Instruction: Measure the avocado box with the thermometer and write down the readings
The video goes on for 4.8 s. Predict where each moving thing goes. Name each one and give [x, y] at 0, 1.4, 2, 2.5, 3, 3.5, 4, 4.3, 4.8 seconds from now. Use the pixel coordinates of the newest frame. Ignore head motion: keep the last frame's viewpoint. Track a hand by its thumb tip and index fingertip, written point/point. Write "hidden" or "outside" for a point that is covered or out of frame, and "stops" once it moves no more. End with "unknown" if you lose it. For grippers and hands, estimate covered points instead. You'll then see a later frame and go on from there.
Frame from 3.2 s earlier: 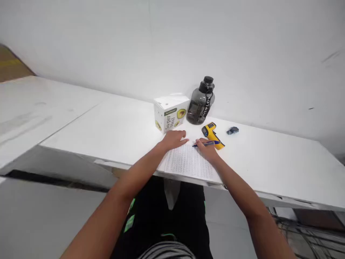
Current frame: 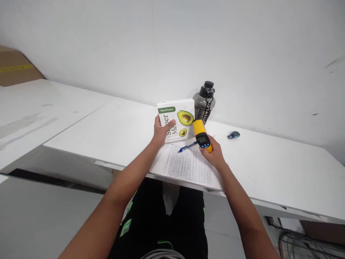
white avocado-print box: [177, 120] hidden [167, 114] [168, 113] [168, 114] stops
yellow infrared thermometer: [202, 137] [203, 135] [221, 129] [220, 129] [211, 132] [212, 133] [214, 137] stops
blue pen: [188, 147] [188, 147] [188, 147] [188, 147] [188, 147] [192, 143] [190, 143] [209, 150] [207, 145]
right hand: [200, 147]/[200, 135] [199, 145]/[202, 132] [213, 134]/[214, 132] [212, 134]/[214, 131] [208, 138]/[214, 131] [210, 137]/[214, 133] [198, 144]/[196, 138] [202, 139]/[200, 140] [198, 138]/[197, 148]

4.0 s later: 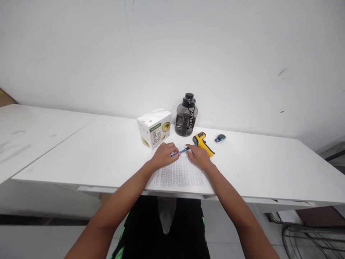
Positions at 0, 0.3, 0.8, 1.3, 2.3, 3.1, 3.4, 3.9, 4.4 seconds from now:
blue pen: [181, 152] [199, 156] [197, 152] [194, 153] [194, 153] [192, 153] [192, 153] [195, 154] [184, 156]
left hand: [179, 153]/[178, 154] [178, 149]/[179, 147] [180, 155]/[176, 144] stops
right hand: [188, 151]/[185, 146] [190, 146]/[189, 148] [186, 146]/[187, 156] [184, 150]/[188, 158] [184, 151]/[189, 158] [185, 150]/[189, 157] [184, 150]/[189, 158] [187, 146]/[185, 151] [189, 150]/[187, 143]

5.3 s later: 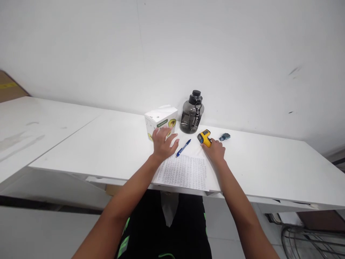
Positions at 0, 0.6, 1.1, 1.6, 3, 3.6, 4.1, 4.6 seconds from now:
white avocado-print box: [161, 122] [161, 121] [167, 126] [171, 127] [176, 130] [176, 131] [176, 129] [166, 125]
yellow infrared thermometer: [205, 139] [199, 136] [188, 143] [192, 141] [193, 143] [193, 143] [193, 141] hidden
left hand: [177, 140]/[174, 134] [167, 131]/[145, 123] [166, 129]/[155, 126] [170, 131]/[160, 126] [173, 135]/[164, 128] [174, 135]/[164, 128] [173, 134]/[163, 127] [166, 128]/[154, 126]
right hand: [203, 144]/[211, 139] [199, 143]/[201, 136] [191, 151]/[189, 144] [195, 151]/[198, 134] [198, 153]/[192, 143] stops

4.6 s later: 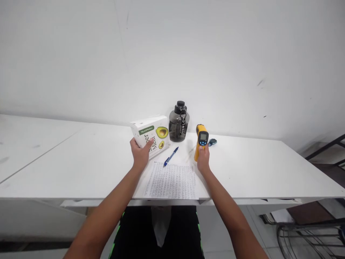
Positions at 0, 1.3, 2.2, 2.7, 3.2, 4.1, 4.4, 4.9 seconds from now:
yellow infrared thermometer: hidden [203, 139] [201, 139] [197, 139] [190, 143] [188, 145] [190, 148] [190, 148]
blue pen: [171, 157] [171, 157] [171, 157] [171, 157] [171, 157] [171, 155] [175, 154] [185, 162]
left hand: [152, 139]/[140, 137] [154, 139]/[141, 138] [154, 139]/[141, 138] [154, 140]/[141, 138] [157, 142]/[142, 137] [173, 160]/[170, 155] [172, 156]/[173, 155] [174, 161]/[173, 159]

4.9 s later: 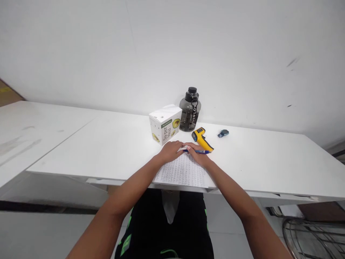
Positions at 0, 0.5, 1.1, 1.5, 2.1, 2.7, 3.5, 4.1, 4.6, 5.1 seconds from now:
yellow infrared thermometer: [202, 139] [202, 139] [202, 139] [202, 139] [202, 139] [202, 139] [202, 139] [200, 137] [198, 133] [189, 136]
blue pen: [197, 152] [199, 147] [199, 147] [199, 147] [200, 147] [200, 147] [196, 150] [179, 153] stops
left hand: [184, 150]/[183, 148] [183, 148]/[182, 146] [183, 148]/[183, 146] [183, 148]/[183, 146] [183, 148]/[183, 146] [183, 148]/[183, 146] [170, 132]/[149, 120] [170, 132]/[153, 122] [165, 128]/[156, 122] [165, 128]/[156, 124]
right hand: [189, 146]/[183, 147] [190, 144]/[189, 151] [190, 144]/[189, 151] [190, 145]/[190, 152] [191, 144]/[191, 151] [190, 144]/[191, 152] [192, 145]/[189, 140] [199, 142]/[208, 134] [197, 139]/[200, 135] [191, 146]/[189, 137]

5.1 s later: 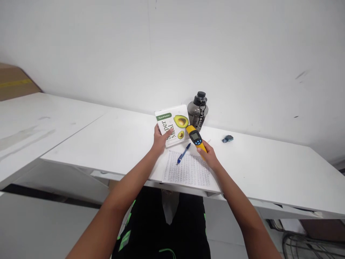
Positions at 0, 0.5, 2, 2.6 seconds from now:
white avocado-print box: [173, 125] [177, 129] [168, 124] [163, 124]
yellow infrared thermometer: [196, 138] [195, 138] [213, 132] [223, 131]
left hand: [172, 129]/[164, 124] [177, 133]/[168, 124] [172, 130]/[155, 121] [169, 128]/[152, 122]
right hand: [197, 148]/[195, 139] [197, 149]/[194, 143] [209, 140]/[207, 138] [217, 138]/[216, 135]

